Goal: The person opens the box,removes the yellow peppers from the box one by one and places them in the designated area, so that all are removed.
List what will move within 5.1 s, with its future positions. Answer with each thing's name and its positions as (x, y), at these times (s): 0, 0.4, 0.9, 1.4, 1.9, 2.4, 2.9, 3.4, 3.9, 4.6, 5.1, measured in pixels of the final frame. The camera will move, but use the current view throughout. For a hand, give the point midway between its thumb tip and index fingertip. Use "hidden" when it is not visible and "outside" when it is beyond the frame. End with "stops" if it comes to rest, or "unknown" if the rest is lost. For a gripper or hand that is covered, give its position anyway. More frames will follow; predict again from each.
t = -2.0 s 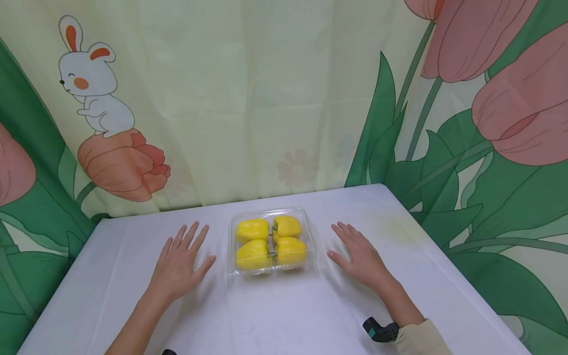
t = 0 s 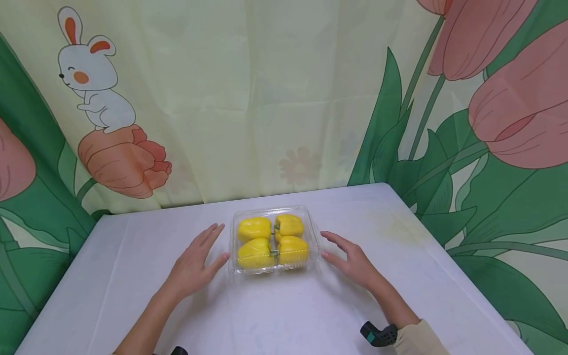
left hand: (228, 242) (229, 239) (232, 240) (235, 241) (237, 242) (238, 242) stops
right hand: (324, 244) (321, 244) (322, 244) (322, 245) (321, 248) (320, 249) (320, 252) stops

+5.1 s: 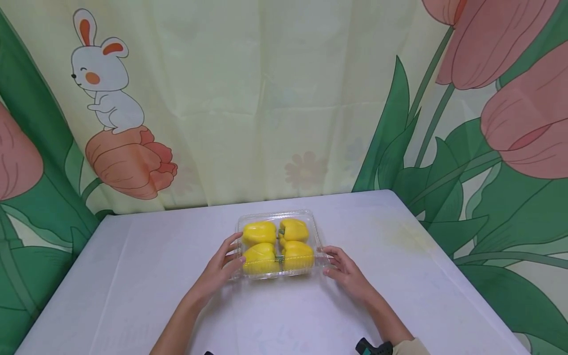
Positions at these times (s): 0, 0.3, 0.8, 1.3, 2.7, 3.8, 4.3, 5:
right hand: (325, 261) (325, 261) (325, 261) (324, 259) (333, 246) (310, 243) (305, 247) (304, 246)

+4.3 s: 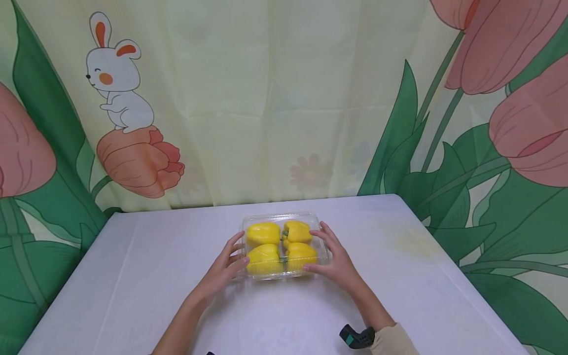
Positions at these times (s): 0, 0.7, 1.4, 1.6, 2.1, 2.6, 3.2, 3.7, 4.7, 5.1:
left hand: (250, 245) (245, 249) (246, 260) (247, 261) (247, 261) (248, 265) (245, 271) (245, 273) (250, 265) (247, 273)

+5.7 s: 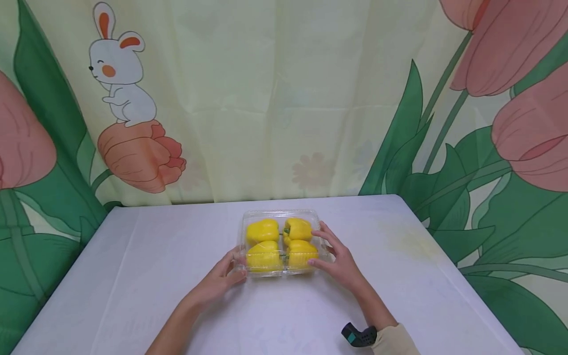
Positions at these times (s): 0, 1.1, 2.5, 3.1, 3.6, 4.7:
left hand: (249, 269) (250, 257) (248, 244) stops
right hand: (312, 247) (321, 237) (317, 235) (314, 232) (311, 230) (307, 230)

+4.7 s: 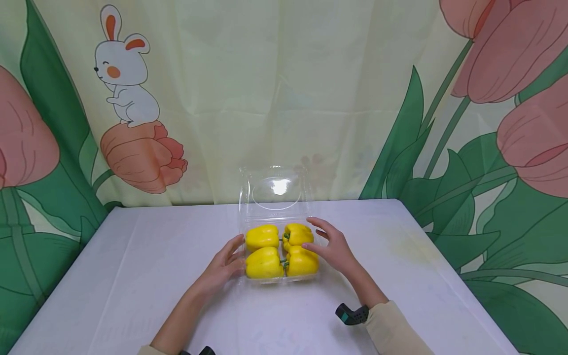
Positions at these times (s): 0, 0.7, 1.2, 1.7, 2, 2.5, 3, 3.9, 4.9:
clear plastic clamshell box: (281, 251) (281, 253) (281, 255) (282, 260) (282, 264) (282, 266) stops
yellow bell pepper: (299, 235) (299, 235) (299, 239) (299, 244) (299, 247) (300, 248) stops
left hand: (248, 249) (248, 250) (248, 253) (248, 257) (249, 261) (248, 263) (248, 266) (246, 260) (247, 257)
right hand: (307, 233) (304, 233) (302, 235) (300, 238) (300, 241) (299, 245) (298, 246) stops

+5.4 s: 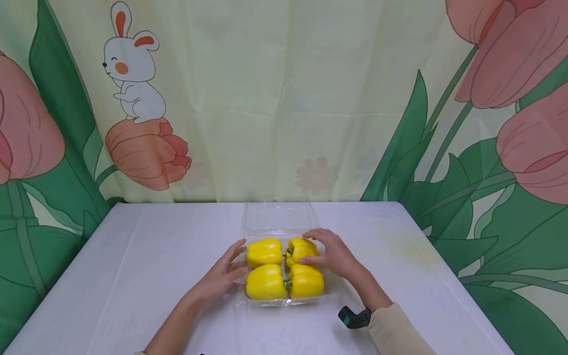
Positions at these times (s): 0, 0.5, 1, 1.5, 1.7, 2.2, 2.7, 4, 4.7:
yellow bell pepper: (302, 250) (301, 250) (299, 251) (299, 250) (299, 249) (301, 249) (303, 248) (307, 245) (311, 244)
right hand: (303, 250) (299, 251) (296, 249) (296, 248) (297, 248) (298, 248) (300, 246) (306, 242) (310, 240)

